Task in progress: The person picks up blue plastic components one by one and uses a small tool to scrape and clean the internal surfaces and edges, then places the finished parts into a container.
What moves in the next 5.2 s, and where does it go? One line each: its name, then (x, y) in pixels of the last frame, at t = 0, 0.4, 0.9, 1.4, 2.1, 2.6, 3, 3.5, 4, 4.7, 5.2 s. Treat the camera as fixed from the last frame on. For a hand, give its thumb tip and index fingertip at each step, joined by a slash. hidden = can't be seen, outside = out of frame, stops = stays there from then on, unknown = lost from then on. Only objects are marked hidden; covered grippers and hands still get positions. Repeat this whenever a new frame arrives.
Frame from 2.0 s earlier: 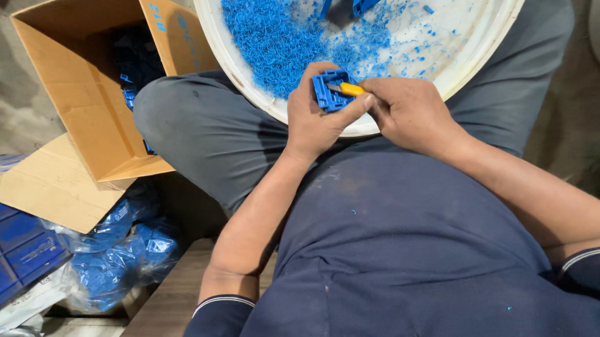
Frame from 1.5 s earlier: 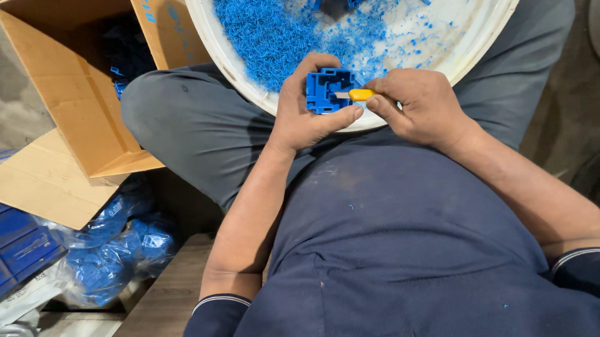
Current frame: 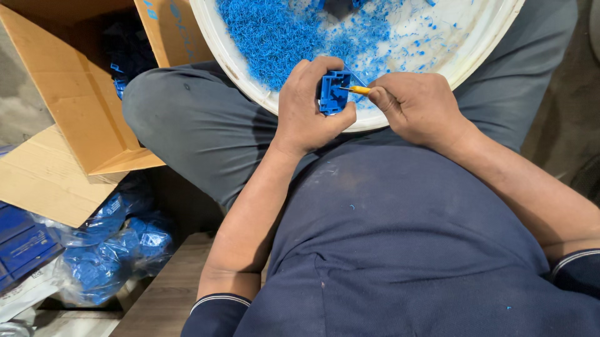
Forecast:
left hand: (349, 103)/(341, 70) (350, 102)/(342, 72) (353, 108)/(342, 75) (365, 97)/(338, 69) (370, 100)/(343, 69) (362, 95)/(336, 66) (365, 101)/(339, 68) (363, 103)/(338, 70) (363, 105)/(341, 73) (355, 113)/(348, 73) (354, 119)/(352, 82)
right hand: (367, 92)/(372, 95) (366, 91)/(371, 94) (364, 98)/(362, 91) (364, 93)/(358, 73) (363, 88)/(363, 89) (358, 92)/(362, 103) (358, 97)/(357, 83) (365, 98)/(362, 86) (365, 93)/(360, 83) (369, 97)/(362, 89) (365, 111)/(367, 91)

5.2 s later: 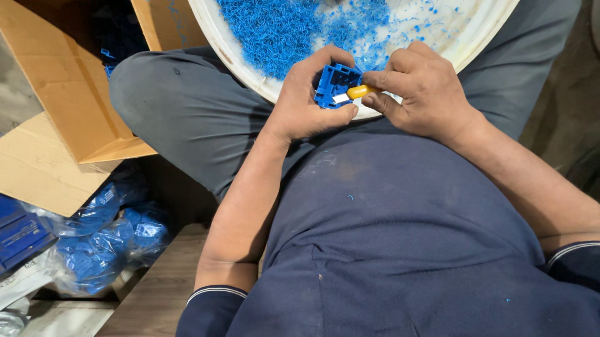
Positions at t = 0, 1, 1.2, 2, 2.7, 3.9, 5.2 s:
blue plastic housing: (337, 86) (331, 79) (333, 80) (338, 86) (337, 87) (329, 94) (352, 64)
yellow utility knife: (360, 92) (355, 89) (357, 91) (362, 94) (362, 91) (411, 49) (381, 58)
left hand: (353, 111)/(351, 71) (360, 102)/(348, 61) (362, 106)/(349, 65) (364, 111)/(352, 68) (367, 114)/(355, 69) (341, 112)/(323, 76) (360, 85)/(350, 30)
right hand: (364, 103)/(367, 82) (362, 98)/(361, 78) (364, 99)/(362, 80) (369, 97)/(366, 91) (369, 94)/(376, 94) (418, 54)/(396, 60) (363, 82)/(369, 33)

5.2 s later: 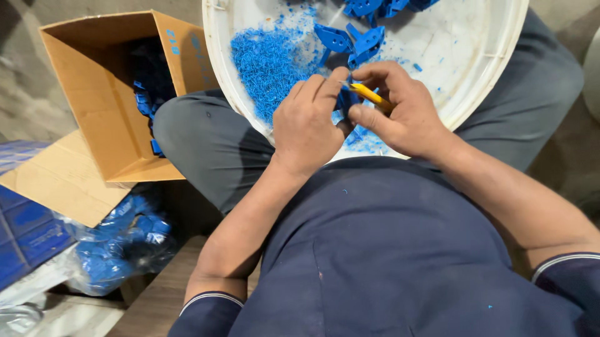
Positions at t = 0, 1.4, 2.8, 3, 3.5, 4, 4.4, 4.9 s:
blue plastic housing: (345, 97) (325, 91) hidden hidden hidden hidden hidden hidden
yellow utility knife: (368, 95) (366, 78) (391, 36) (391, 26) (402, 64) (377, 55) (372, 60) (400, 39)
blue plastic housing: (366, 44) (366, 44) (375, 35) (370, 33) (366, 69) (351, 87) (348, 78) (328, 66)
left hand: (351, 116)/(344, 71) (326, 96)/(316, 68) (133, 136)/(111, 127) (310, 104)/(286, 66) (362, 78)/(351, 50) (357, 79)/(354, 63) (347, 66)/(344, 56) (323, 56)/(325, 43)
right hand: (353, 113)/(359, 74) (366, 79)/(366, 70) (383, 50)/(387, 13) (379, 43)/(391, 16) (386, 71)/(391, 66) (367, 70)/(370, 51) (367, 65)/(375, 58) (399, 53)/(389, 35)

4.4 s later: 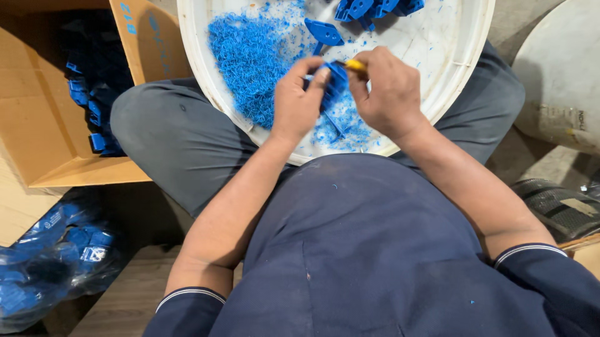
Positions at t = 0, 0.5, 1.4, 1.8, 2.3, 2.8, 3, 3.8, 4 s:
yellow utility knife: (356, 66) (380, 52) (339, 87) (339, 88) (337, 93) (338, 90) (337, 94) (339, 99) (339, 102)
blue plastic housing: (330, 83) (313, 69) (319, 94) (320, 95) (320, 95) stops
left hand: (328, 73)/(325, 64) (308, 60)/(310, 49) (317, 57)/(318, 52) (319, 59)/(319, 55) (321, 58)/(321, 54) (320, 55)/(321, 51) (320, 54)/(322, 50) (321, 51)/(320, 49) (320, 50)/(318, 47)
right hand: (352, 71)/(359, 65) (379, 64)/(370, 48) (312, 125)/(339, 90) (313, 126)/(341, 94) (312, 122)/(340, 98) (311, 119)/(342, 97) (310, 120)/(341, 100) (311, 118)/(345, 106) (311, 118)/(344, 109)

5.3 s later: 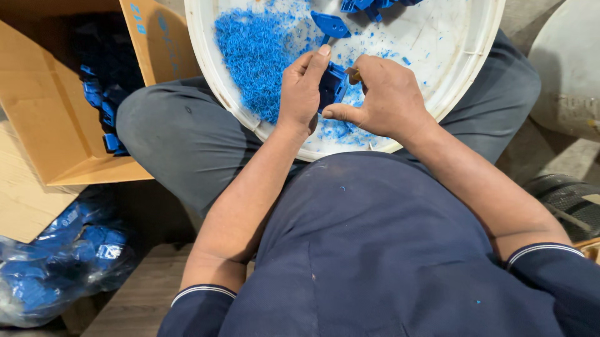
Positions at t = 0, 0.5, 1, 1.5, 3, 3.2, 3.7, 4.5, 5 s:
yellow utility knife: (355, 75) (354, 86) (352, 99) (354, 88) (350, 92) (350, 92) (347, 101) stops
left hand: (324, 50)/(325, 74) (329, 51)/(329, 76) (317, 53)/(322, 67) (330, 80)/(326, 80) (327, 62)/(325, 80) (327, 61)/(326, 80) (322, 57)/(322, 77) stops
right hand: (325, 118)/(357, 80) (325, 115)/(358, 90) (331, 107)/(357, 108) (328, 100)/(359, 99) (326, 133)/(352, 96) (321, 128)/(351, 98) (321, 124)/(353, 106) stops

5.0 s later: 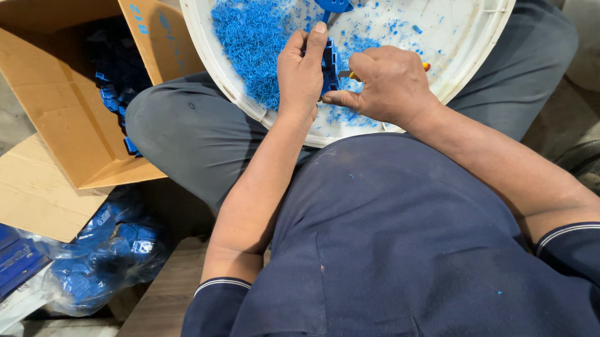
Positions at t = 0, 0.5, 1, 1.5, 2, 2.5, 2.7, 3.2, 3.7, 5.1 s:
yellow utility knife: (355, 74) (353, 71) (353, 77) (358, 57) (358, 66) (361, 62) (358, 58) (358, 60) (358, 60) (359, 68)
blue plastic housing: (329, 68) (329, 68) (329, 65) (328, 51) (333, 55) (333, 58) (331, 59) stops
left hand: (321, 27)/(324, 51) (320, 27)/(324, 51) (314, 25)/(323, 45) (305, 22)/(309, 36) (312, 34)/(313, 44) (311, 25)/(317, 43) (315, 21)/(317, 41) (319, 21)/(320, 43) (322, 21)/(321, 43) (308, 20)/(324, 40)
right hand: (326, 105)/(362, 80) (326, 109)/(362, 77) (327, 101)/(361, 81) (332, 80)/(358, 72) (332, 76)/(356, 79) (334, 86)/(357, 69) (329, 93)/(354, 62) (330, 93)/(360, 64) (329, 92)/(362, 64) (332, 96)/(362, 73)

